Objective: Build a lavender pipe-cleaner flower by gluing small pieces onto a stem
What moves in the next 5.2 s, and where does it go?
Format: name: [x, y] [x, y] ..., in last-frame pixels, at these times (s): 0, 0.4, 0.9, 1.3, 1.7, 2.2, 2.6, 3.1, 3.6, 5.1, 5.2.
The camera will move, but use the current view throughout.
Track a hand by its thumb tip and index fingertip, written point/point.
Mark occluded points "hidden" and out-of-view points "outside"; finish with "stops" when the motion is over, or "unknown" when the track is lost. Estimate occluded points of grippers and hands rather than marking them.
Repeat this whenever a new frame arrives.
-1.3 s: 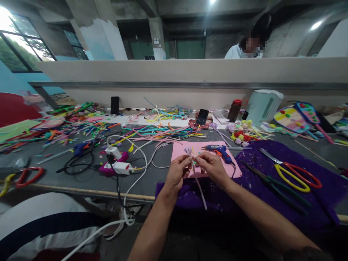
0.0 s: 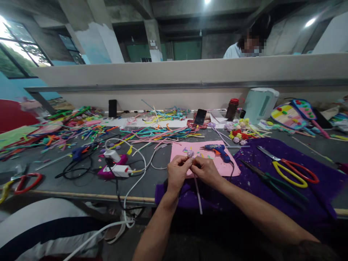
left hand: [192, 160]/[192, 160] [190, 160]/[191, 163] [192, 160]/[194, 160] [189, 158]/[191, 160] [190, 159]/[191, 160] [190, 159]/[190, 164] [192, 161]/[193, 159] [190, 160]/[189, 162] [190, 160]/[187, 161] [185, 158]/[183, 160] [184, 158]/[184, 159]
right hand: [191, 164]/[196, 171] [190, 165]/[195, 172] [192, 163]/[195, 170] [194, 160]/[197, 167] [191, 165]/[195, 171] [191, 165]/[195, 173] [192, 163]/[194, 171] [191, 165]/[193, 171] [190, 165]/[193, 171] [187, 174]/[188, 175] [188, 174]/[188, 175]

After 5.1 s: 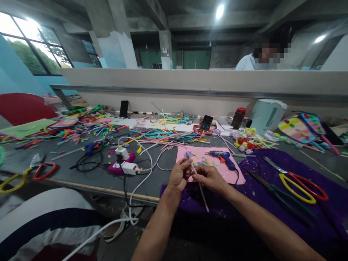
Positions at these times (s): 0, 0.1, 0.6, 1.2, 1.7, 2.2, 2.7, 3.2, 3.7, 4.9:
lavender pipe-cleaner flower with stem: [197, 178] [197, 178] [197, 177] [198, 175] [198, 174] [197, 174] [198, 175] [202, 171] [207, 170] [199, 177]
left hand: [193, 160]/[190, 162] [192, 160]/[192, 162] [190, 159]/[192, 160] [192, 161]/[189, 163] [192, 160]/[189, 161] [190, 161]/[190, 161] [193, 162]/[189, 162] [196, 164]/[197, 158] [194, 162]/[194, 164] [193, 160]/[195, 160]
right hand: [194, 176]/[194, 178] [194, 176]/[194, 177] [194, 178]/[194, 178] [194, 179]/[194, 180] [194, 180]/[194, 180] [193, 181]/[193, 180] [193, 180]/[193, 179] [200, 167]/[199, 174] [203, 163]/[200, 169] [199, 170]/[199, 176]

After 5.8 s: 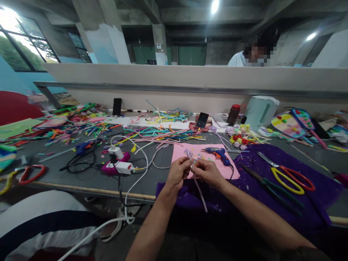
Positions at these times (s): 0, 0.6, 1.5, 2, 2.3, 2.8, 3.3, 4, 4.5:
left hand: [193, 160]/[191, 163] [190, 158]/[192, 160] [188, 157]/[188, 159] stops
right hand: [192, 168]/[196, 174] [192, 168]/[195, 174] [221, 151]/[221, 154] [210, 158]/[208, 159] [205, 165]/[203, 164] [210, 156]/[208, 156] [205, 166]/[203, 166] [216, 153]/[216, 155] [218, 149]/[217, 152]

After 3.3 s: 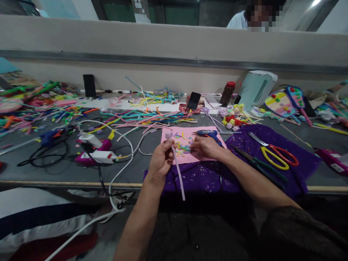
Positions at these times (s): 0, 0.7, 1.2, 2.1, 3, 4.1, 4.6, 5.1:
lavender pipe-cleaner flower with stem: [177, 164] [177, 164] [177, 165] [177, 165] [176, 165] [177, 168] [179, 170] [181, 169]
left hand: [173, 142]/[173, 144] [172, 142]/[173, 144] [173, 142]/[173, 143] [173, 141]/[173, 143] [172, 142]/[173, 145] [174, 143]/[174, 146] [178, 145]/[178, 149] [179, 145]/[180, 150]
right hand: [195, 150]/[193, 151] [206, 137]/[206, 139] [208, 133]/[208, 136] [207, 133]/[208, 136] [190, 140]/[186, 141] [191, 139]/[188, 137] [187, 143]/[186, 142] [183, 145]/[183, 145]

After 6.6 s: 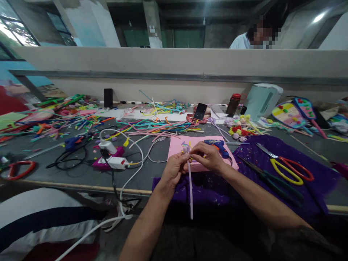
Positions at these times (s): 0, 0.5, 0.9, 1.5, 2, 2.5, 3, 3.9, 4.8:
right hand: [193, 156]/[191, 156] [195, 155]/[195, 155] [194, 155]/[195, 157] [195, 155]/[195, 158] [195, 154]/[195, 158] [195, 154]/[196, 159] [195, 151]/[194, 154] [197, 149]/[197, 152] [246, 150]/[247, 156]

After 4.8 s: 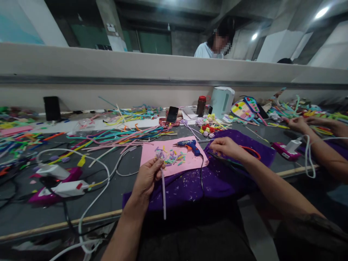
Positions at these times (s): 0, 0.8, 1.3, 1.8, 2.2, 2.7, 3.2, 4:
blue hot glue gun: [190, 146] [193, 139] [186, 138] [193, 143] [183, 146] [181, 154] stops
left hand: [163, 161]/[163, 166] [162, 160]/[162, 167] [158, 160]/[160, 168] [156, 159]/[159, 166] [158, 160]/[159, 166] [161, 161]/[160, 167] stops
right hand: [211, 147]/[213, 152] [196, 144]/[199, 148] [194, 150]/[193, 144] [194, 153]/[194, 148] [189, 159]/[191, 157] [186, 167]/[182, 157] [187, 170]/[184, 163] [188, 170]/[186, 167]

